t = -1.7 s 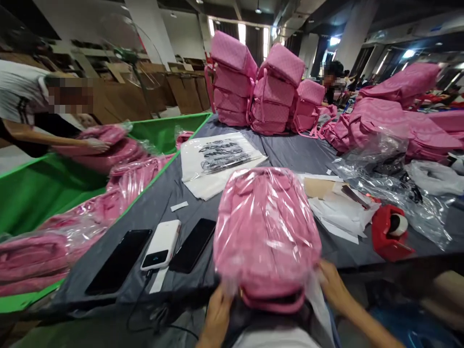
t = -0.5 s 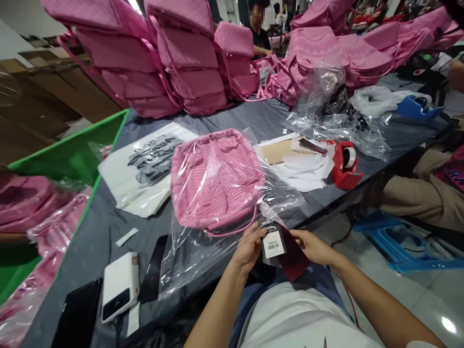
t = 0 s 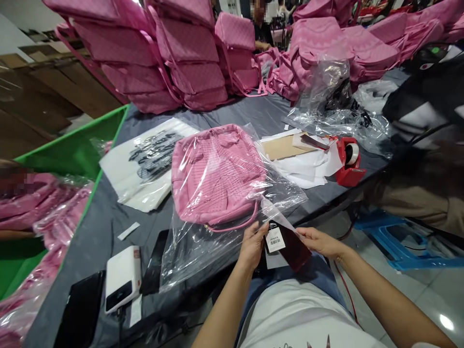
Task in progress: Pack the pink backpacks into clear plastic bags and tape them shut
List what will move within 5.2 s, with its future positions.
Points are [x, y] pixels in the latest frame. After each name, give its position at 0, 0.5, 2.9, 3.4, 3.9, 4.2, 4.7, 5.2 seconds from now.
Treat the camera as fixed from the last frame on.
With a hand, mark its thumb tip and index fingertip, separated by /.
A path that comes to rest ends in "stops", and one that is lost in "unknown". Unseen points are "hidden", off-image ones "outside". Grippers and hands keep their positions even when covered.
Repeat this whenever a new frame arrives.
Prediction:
clear plastic bag: [220, 198] [220, 198] [234, 198] [234, 209] [243, 202] [241, 201] [235, 198] [233, 197]
hang tags with barcode: [284, 245] [294, 230] hidden hidden hidden hidden hidden hidden
left hand: [271, 221]/[267, 223] [284, 249]/[281, 257] [164, 280]/[167, 289] unknown
right hand: [293, 240]/[288, 245] [293, 228]/[299, 232] [312, 207]/[321, 208] [326, 226]/[332, 226] unknown

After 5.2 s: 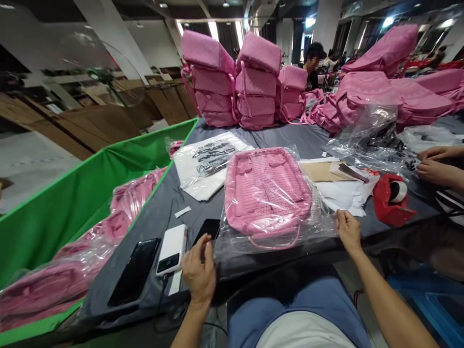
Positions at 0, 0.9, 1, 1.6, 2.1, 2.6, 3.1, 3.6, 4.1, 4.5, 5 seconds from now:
clear plastic bag: [270, 206] [270, 199] [271, 198] [262, 200] [265, 196] [270, 199] [265, 198] [268, 196] [269, 198] [262, 200] [263, 199]
piece of clear tape: hidden hidden hidden hidden [407, 204] [363, 211] [289, 198] hidden hidden hidden hidden
left hand: [215, 240]/[213, 234] [261, 223]/[257, 232] [264, 221]/[257, 234] [266, 223]/[256, 235] [268, 224]/[254, 236] [267, 222]/[256, 235] [264, 221]/[256, 233] [261, 230]/[258, 229] [242, 225]/[243, 227] [235, 227]/[241, 228] [228, 231]/[241, 232]
right hand: [337, 207]/[334, 216] [340, 205]/[339, 213] [337, 202]/[336, 212] [412, 202]/[417, 212] [404, 197]/[411, 206] [365, 204]/[371, 219] [292, 210]/[296, 203] [290, 232]/[292, 218] [365, 189]/[370, 195] [409, 196]/[410, 210] [410, 209]/[416, 222]

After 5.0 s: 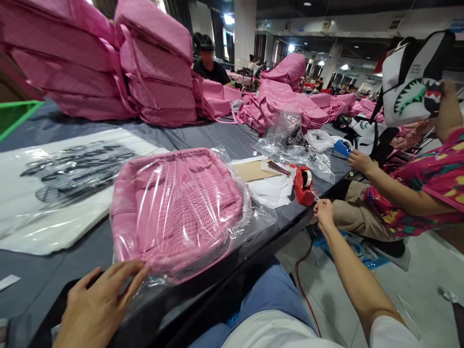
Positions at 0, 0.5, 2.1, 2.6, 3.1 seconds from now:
pink backpack: [178, 211] [179, 208] [200, 200] hidden hidden
clear plastic bag: [182, 217] [184, 213] [201, 204] hidden hidden
piece of clear tape: [315, 198] [204, 225] hidden hidden hidden
left hand: [117, 286]/[149, 275] [148, 262]/[149, 268] [158, 237]/[151, 222] unknown
right hand: [312, 190]/[316, 199] [203, 238]/[225, 229] [233, 237]/[248, 205] unknown

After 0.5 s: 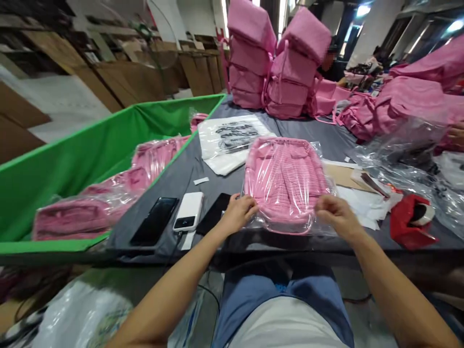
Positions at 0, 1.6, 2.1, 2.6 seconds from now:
pink backpack: [285, 182] [295, 183] hidden hidden
left hand: [259, 206]/[257, 210] [267, 195]/[262, 183] unknown
right hand: [318, 212]/[326, 216] [310, 227]/[328, 209] unknown

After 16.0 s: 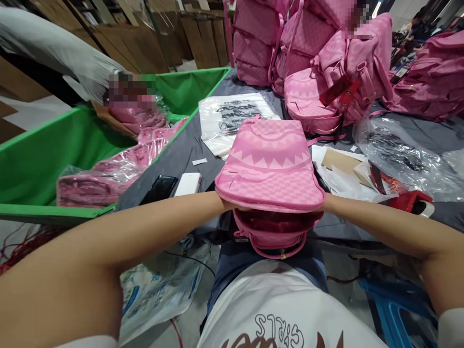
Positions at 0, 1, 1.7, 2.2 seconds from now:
pink shark-mouth backpack: hidden [274, 188] [278, 185] [279, 180]

